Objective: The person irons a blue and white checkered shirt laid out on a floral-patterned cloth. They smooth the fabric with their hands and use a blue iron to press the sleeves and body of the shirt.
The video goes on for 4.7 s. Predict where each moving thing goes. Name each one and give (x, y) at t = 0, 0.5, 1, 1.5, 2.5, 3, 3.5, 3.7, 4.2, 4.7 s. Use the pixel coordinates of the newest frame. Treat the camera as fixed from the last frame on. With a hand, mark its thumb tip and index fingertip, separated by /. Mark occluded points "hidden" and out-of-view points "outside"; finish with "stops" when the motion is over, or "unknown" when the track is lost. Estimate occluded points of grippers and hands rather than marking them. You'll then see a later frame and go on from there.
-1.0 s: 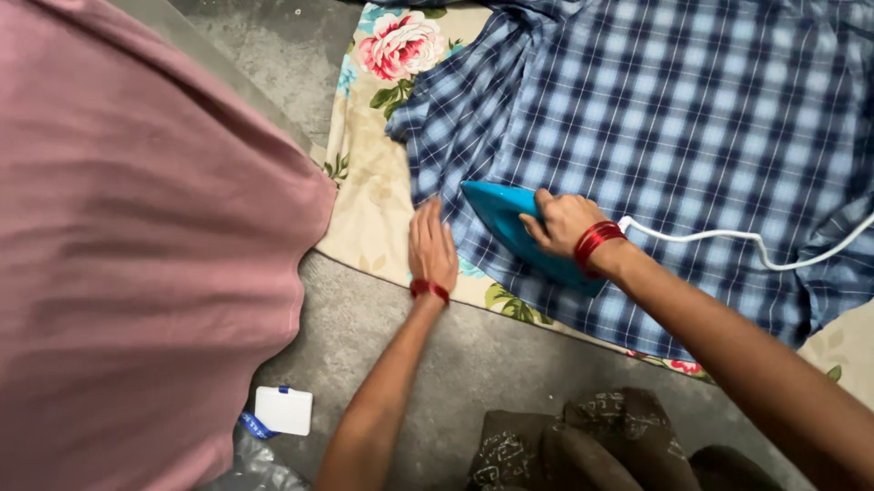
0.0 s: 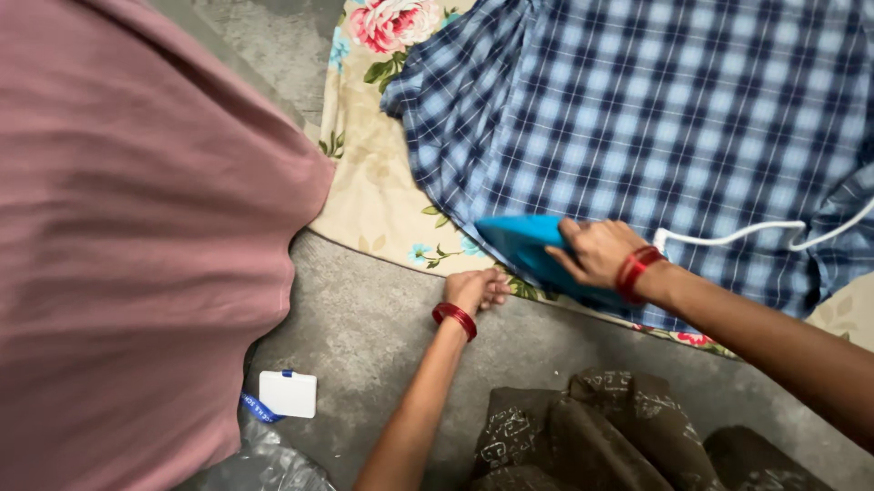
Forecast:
blue iron: (557, 255) (562, 277) (586, 280) (646, 240) (639, 230) (573, 231) (602, 255) (568, 237) (589, 258) (730, 306)
left hand: (496, 268)/(503, 277) (454, 214)/(450, 221) (434, 215)/(429, 221) (495, 213)/(462, 194) (585, 310)/(594, 299) (591, 328)/(600, 314) (492, 229)/(487, 241) (481, 219)/(482, 234) (469, 226)/(468, 235) (505, 221)/(479, 196)
right hand: (550, 248)/(575, 236) (554, 276)/(574, 264) (584, 288)/(600, 275) (645, 220)/(675, 222) (633, 223)/(654, 207) (570, 228)/(583, 212) (592, 252)/(607, 233) (562, 234)/(576, 221) (591, 259)/(589, 249) (741, 321)/(730, 292)

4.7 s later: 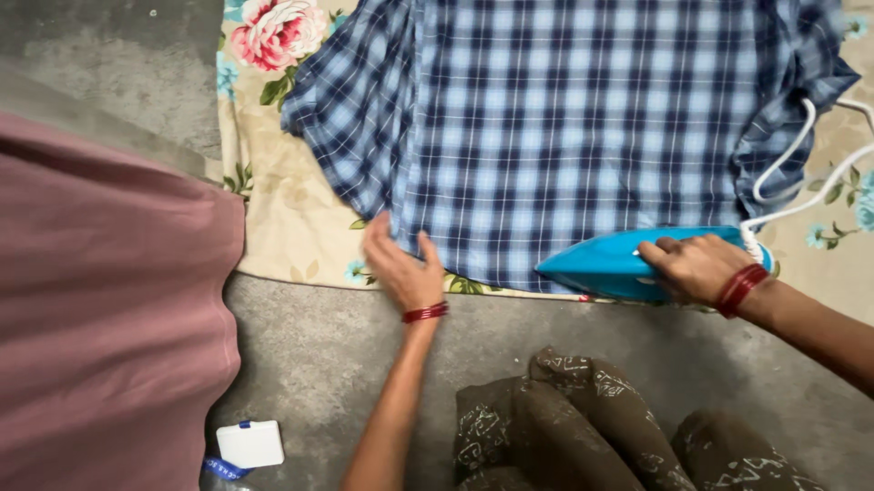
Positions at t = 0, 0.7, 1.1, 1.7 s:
blue iron: (645, 265) (718, 203) (726, 170) (732, 210)
left hand: (417, 232)/(382, 214) (511, 210)/(489, 172) (588, 225)/(589, 175) (591, 225)/(591, 177)
right hand: (656, 277)/(642, 251) (727, 184)/(761, 190) (747, 126)/(769, 148) (755, 173)/(786, 192)

